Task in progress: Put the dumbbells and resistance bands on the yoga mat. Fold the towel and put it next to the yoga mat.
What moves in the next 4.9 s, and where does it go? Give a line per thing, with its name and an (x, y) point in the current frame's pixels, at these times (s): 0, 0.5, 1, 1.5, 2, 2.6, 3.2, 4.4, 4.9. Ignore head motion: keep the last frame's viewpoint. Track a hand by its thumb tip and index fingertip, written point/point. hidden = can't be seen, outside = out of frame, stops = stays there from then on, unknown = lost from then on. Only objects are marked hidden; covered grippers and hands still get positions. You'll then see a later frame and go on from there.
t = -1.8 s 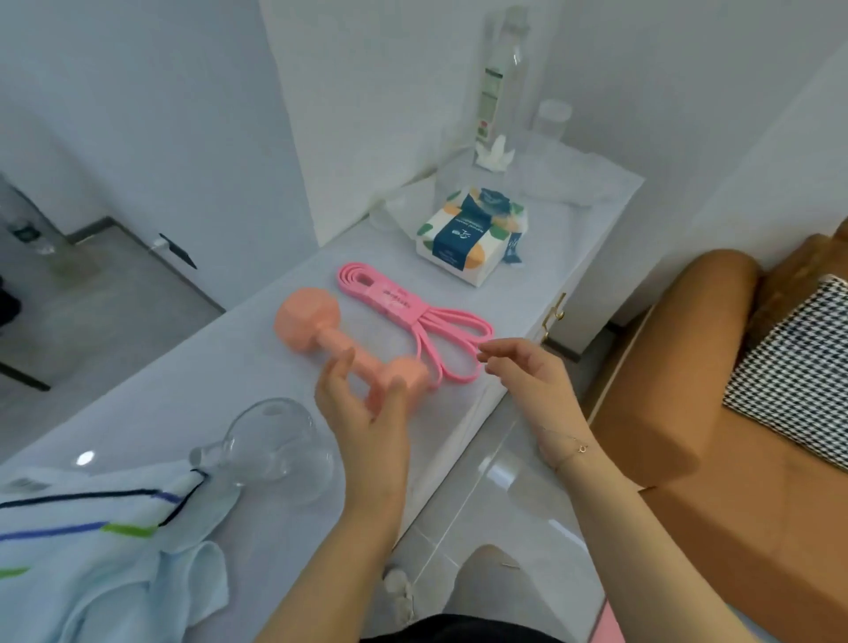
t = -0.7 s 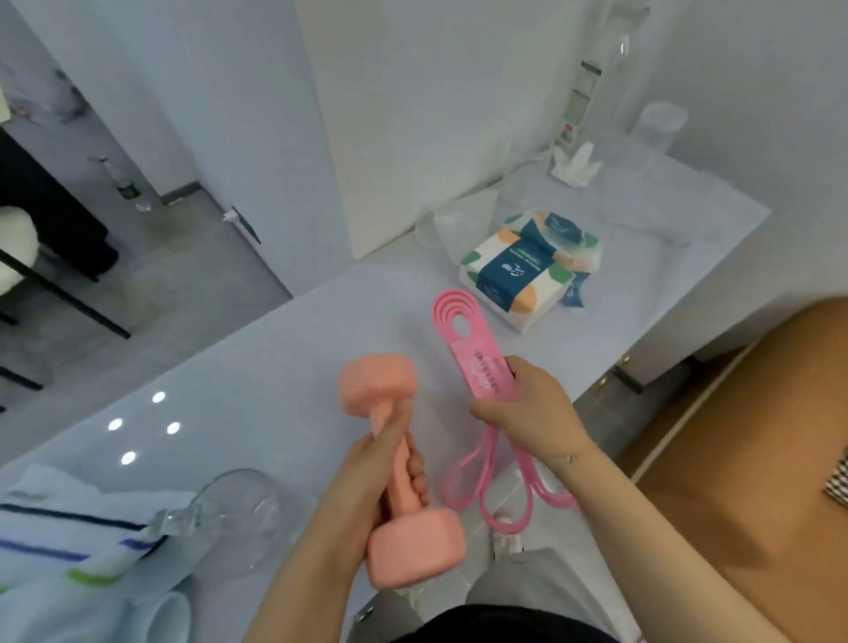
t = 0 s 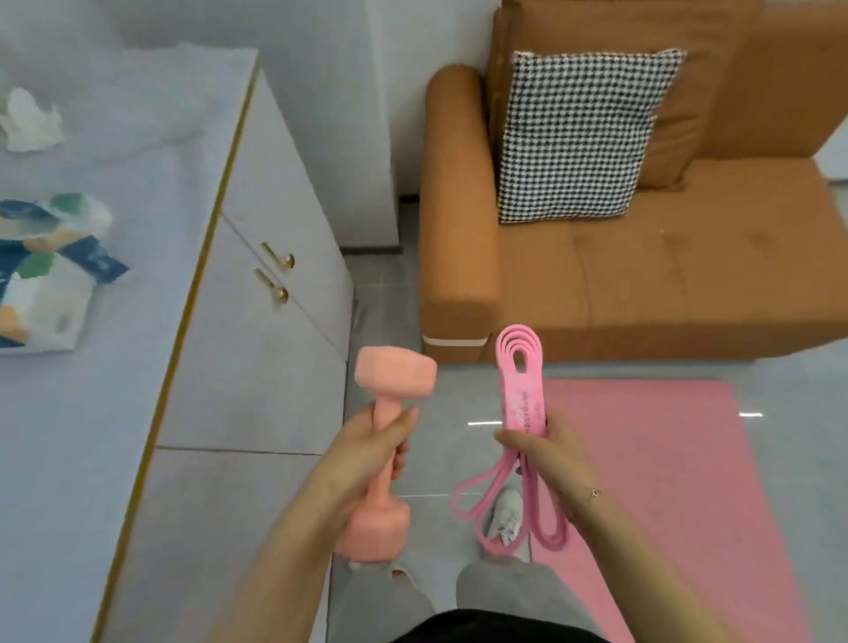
peach dumbbell: (384, 451) (583, 395) (576, 413) (567, 405) stops
pink resistance band bundle: (523, 424) (642, 429) (588, 447) (570, 444) (570, 432) (567, 439) stops
left hand: (413, 411)/(405, 424) (587, 396)/(589, 389) (576, 416)/(576, 409) (567, 409)/(570, 401) (570, 406)/(570, 400) (565, 406)/(566, 403) (636, 368)/(655, 365) outside outside
right hand: (499, 440)/(511, 423) (634, 430)/(634, 427) (583, 448)/(583, 448) (564, 441)/(565, 440) (565, 433)/(565, 437) (570, 438)/(570, 436) (644, 399)/(635, 391) outside outside

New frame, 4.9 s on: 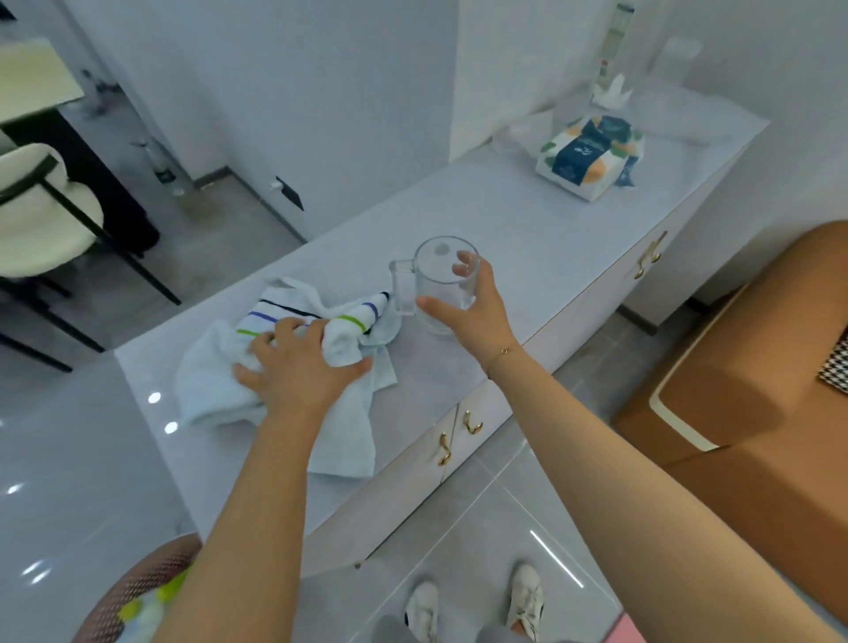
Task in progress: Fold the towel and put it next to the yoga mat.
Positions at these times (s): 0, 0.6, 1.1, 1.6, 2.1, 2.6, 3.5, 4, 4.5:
light blue striped towel: (294, 371) (515, 423) (663, 486) (598, 494) (589, 511) (583, 519) (559, 553) (613, 516) (568, 540)
clear glass mug: (445, 281) (733, 430) outside (683, 532) (653, 515) (643, 505) (632, 524) stops
left hand: (371, 354)/(325, 326) (550, 422)/(529, 410) (681, 488)/(665, 469) (613, 506)/(615, 498) (598, 529)/(607, 517) (590, 537)/(602, 525) (565, 520)/(562, 513) (615, 483)/(612, 476) (554, 504)/(549, 503)
right hand: (419, 299)/(459, 254) (661, 412)/(722, 397) (774, 530)/(815, 546) (660, 526)/(688, 539) (646, 505)/(667, 515) (635, 494)/(663, 502) (583, 555)/(591, 556) (653, 543)/(655, 531) (604, 587)/(610, 592)

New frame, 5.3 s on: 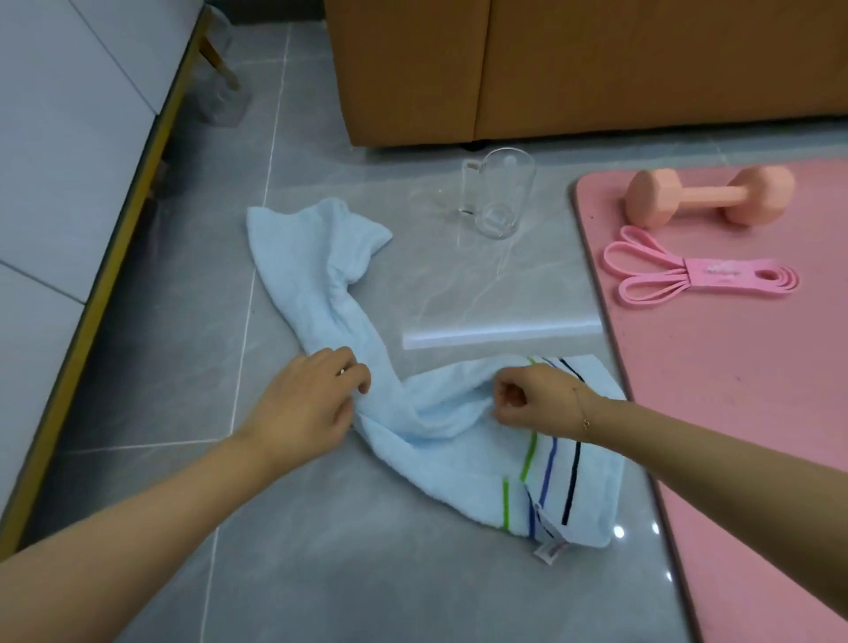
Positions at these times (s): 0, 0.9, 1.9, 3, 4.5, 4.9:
light blue striped towel: (424, 404) (452, 390) (404, 89) (376, 93) (431, 421) (421, 402)
left hand: (349, 399)/(358, 395) (426, 383)/(451, 378) outside (112, 30)/(108, 38) (319, 317)/(296, 316) (290, 276)/(284, 288)
right hand: (497, 411)/(506, 407) (504, 358)/(514, 374) outside (688, 48)/(666, 53) (509, 297)/(523, 294) (506, 273)/(520, 280)

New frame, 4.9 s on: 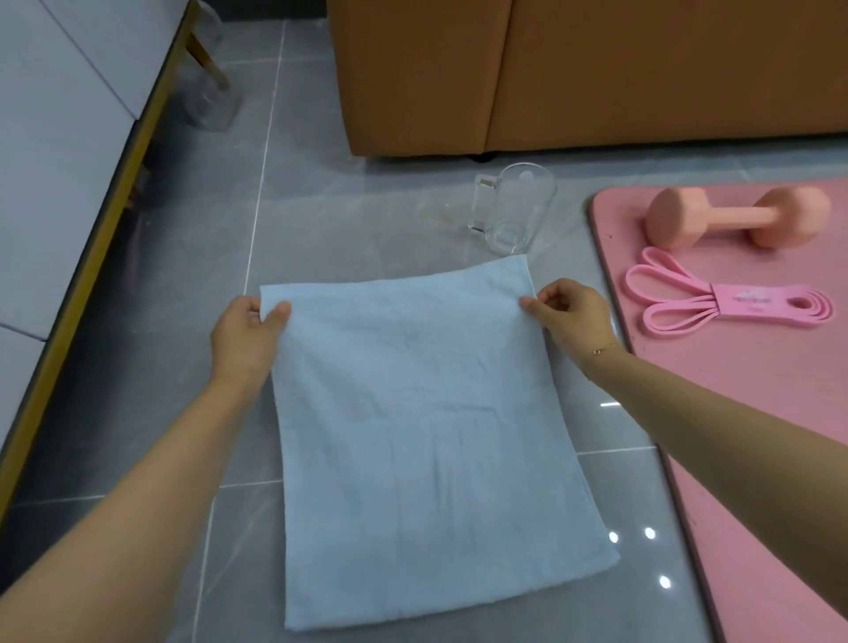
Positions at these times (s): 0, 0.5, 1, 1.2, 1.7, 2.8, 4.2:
light blue striped towel: (431, 444) (424, 434) (417, 424) (427, 487) (416, 449) (462, 408) (461, 390)
left hand: (284, 302)/(277, 317) (353, 417)/(350, 393) (337, 571)/(352, 558) (340, 607)/(334, 613) (304, 397)/(305, 408) (356, 485)/(405, 430) (455, 411)/(446, 350)
right hand: (522, 300)/(538, 308) (509, 404)/(503, 393) (539, 550)/(538, 541) (568, 565)/(574, 573) (497, 358)/(484, 358) (561, 468)/(500, 447) (498, 392)/(494, 348)

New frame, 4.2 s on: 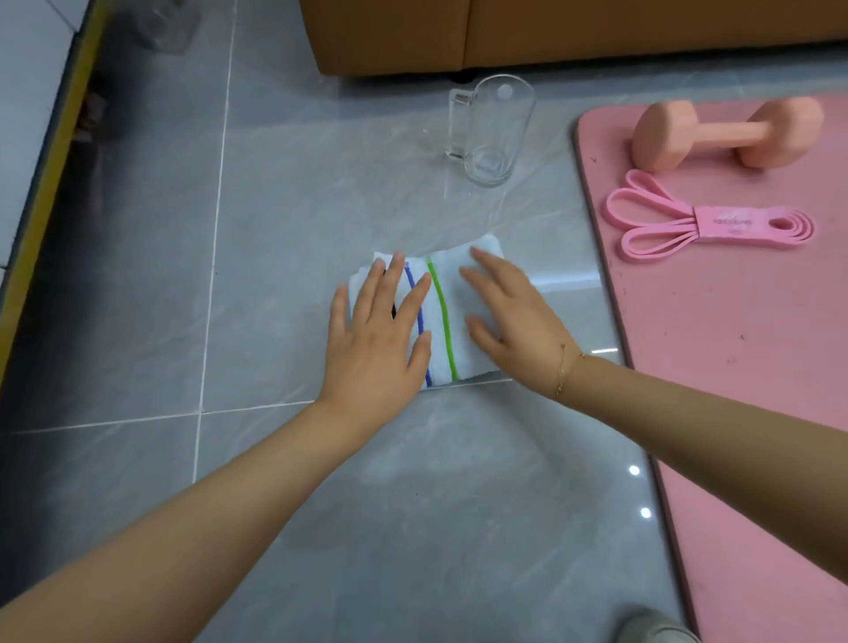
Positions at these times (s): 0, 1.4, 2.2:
light blue striped towel: (435, 316) (500, 266) (503, 256)
left hand: (426, 332)/(418, 274) (523, 280)/(518, 235) (529, 266)/(522, 221)
right hand: (470, 315)/(468, 273) (613, 283)/(629, 296) (603, 258)/(600, 271)

